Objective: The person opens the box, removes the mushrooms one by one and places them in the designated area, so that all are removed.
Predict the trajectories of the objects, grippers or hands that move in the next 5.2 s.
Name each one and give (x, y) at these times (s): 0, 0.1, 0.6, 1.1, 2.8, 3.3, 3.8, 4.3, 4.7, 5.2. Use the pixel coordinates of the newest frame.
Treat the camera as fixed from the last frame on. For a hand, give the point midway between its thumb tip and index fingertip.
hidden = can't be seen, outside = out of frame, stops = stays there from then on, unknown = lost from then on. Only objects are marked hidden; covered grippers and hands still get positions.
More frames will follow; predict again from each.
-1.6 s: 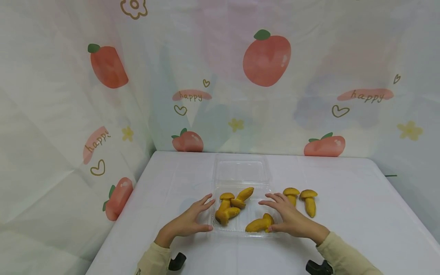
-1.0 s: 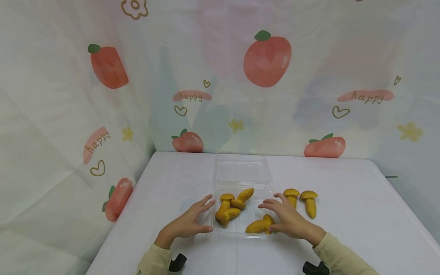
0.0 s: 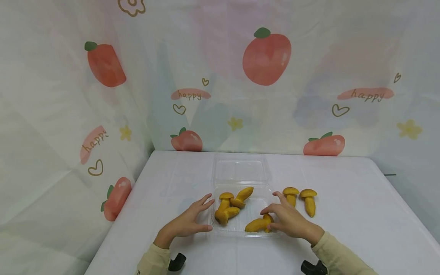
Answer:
yellow toy mushroom: (260, 225) (260, 224) (261, 207) (264, 193) (299, 188) (310, 190) (322, 194) (331, 199) (333, 203) (329, 204)
right hand: (271, 221) (272, 221) (270, 203) (274, 190) (299, 183) (311, 185) (323, 188) (332, 192) (333, 196) (330, 198)

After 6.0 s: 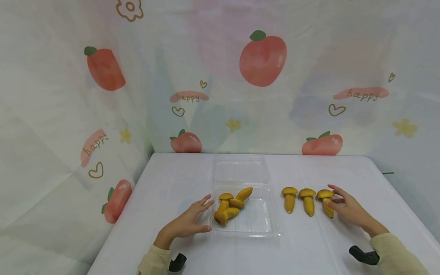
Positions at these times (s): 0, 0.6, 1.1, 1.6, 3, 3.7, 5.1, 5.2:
ochre toy mushroom: (241, 197) (241, 197) (241, 197) (241, 197) (241, 197) (242, 201) (253, 199) (253, 198)
right hand: (333, 192) (326, 181) (302, 182) (282, 187) (252, 196) (250, 203) (253, 192) (253, 192)

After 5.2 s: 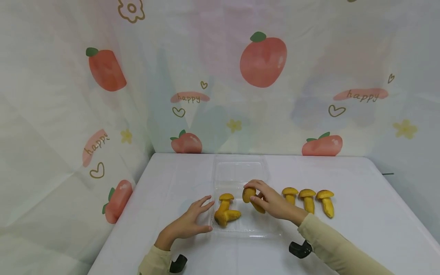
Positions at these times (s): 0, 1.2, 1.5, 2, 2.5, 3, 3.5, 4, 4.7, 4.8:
ochre toy mushroom: (254, 199) (267, 192) (274, 190) (287, 187) (304, 186) (322, 188) (335, 192) (347, 197) (344, 203) (343, 203)
right hand: (254, 192) (271, 187) (278, 186) (291, 183) (309, 182) (326, 183) (339, 186) (350, 192) (350, 196) (349, 196)

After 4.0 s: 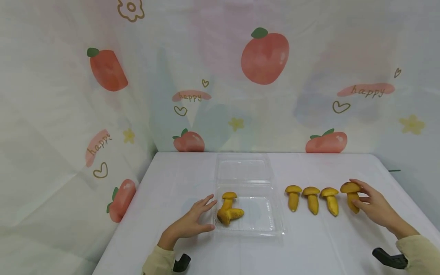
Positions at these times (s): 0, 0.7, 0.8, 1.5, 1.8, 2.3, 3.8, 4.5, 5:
right hand: (355, 190) (355, 195) (354, 194) (356, 193) (360, 194) (358, 182) (277, 194) (251, 202) (242, 209)

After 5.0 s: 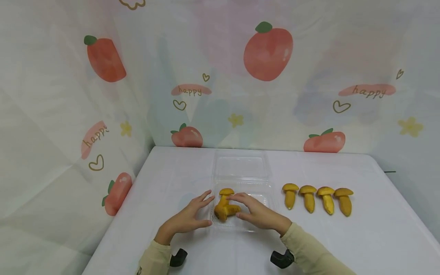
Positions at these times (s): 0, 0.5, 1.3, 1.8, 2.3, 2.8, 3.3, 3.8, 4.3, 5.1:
yellow toy mushroom with brown-tipped cap: (227, 211) (226, 211) (226, 217) (227, 213) (234, 209) (243, 204) (254, 199) (262, 193) (273, 190) (301, 187)
right hand: (239, 206) (233, 210) (233, 214) (235, 210) (243, 206) (250, 201) (261, 196) (269, 191) (280, 188) (309, 186)

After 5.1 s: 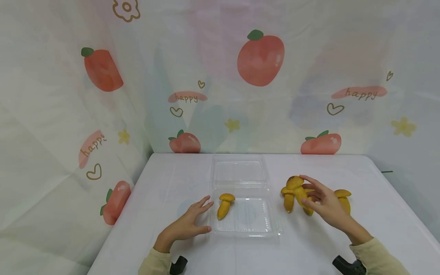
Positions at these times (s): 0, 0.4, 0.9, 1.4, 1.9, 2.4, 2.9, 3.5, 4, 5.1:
yellow toy mushroom with brown-tipped cap: (298, 189) (309, 192) (322, 193) (336, 193) (351, 195) (360, 196) (363, 199) (364, 202) stops
right hand: (306, 188) (317, 189) (331, 189) (344, 190) (358, 191) (368, 190) (374, 192) (375, 196) (374, 197) (372, 198)

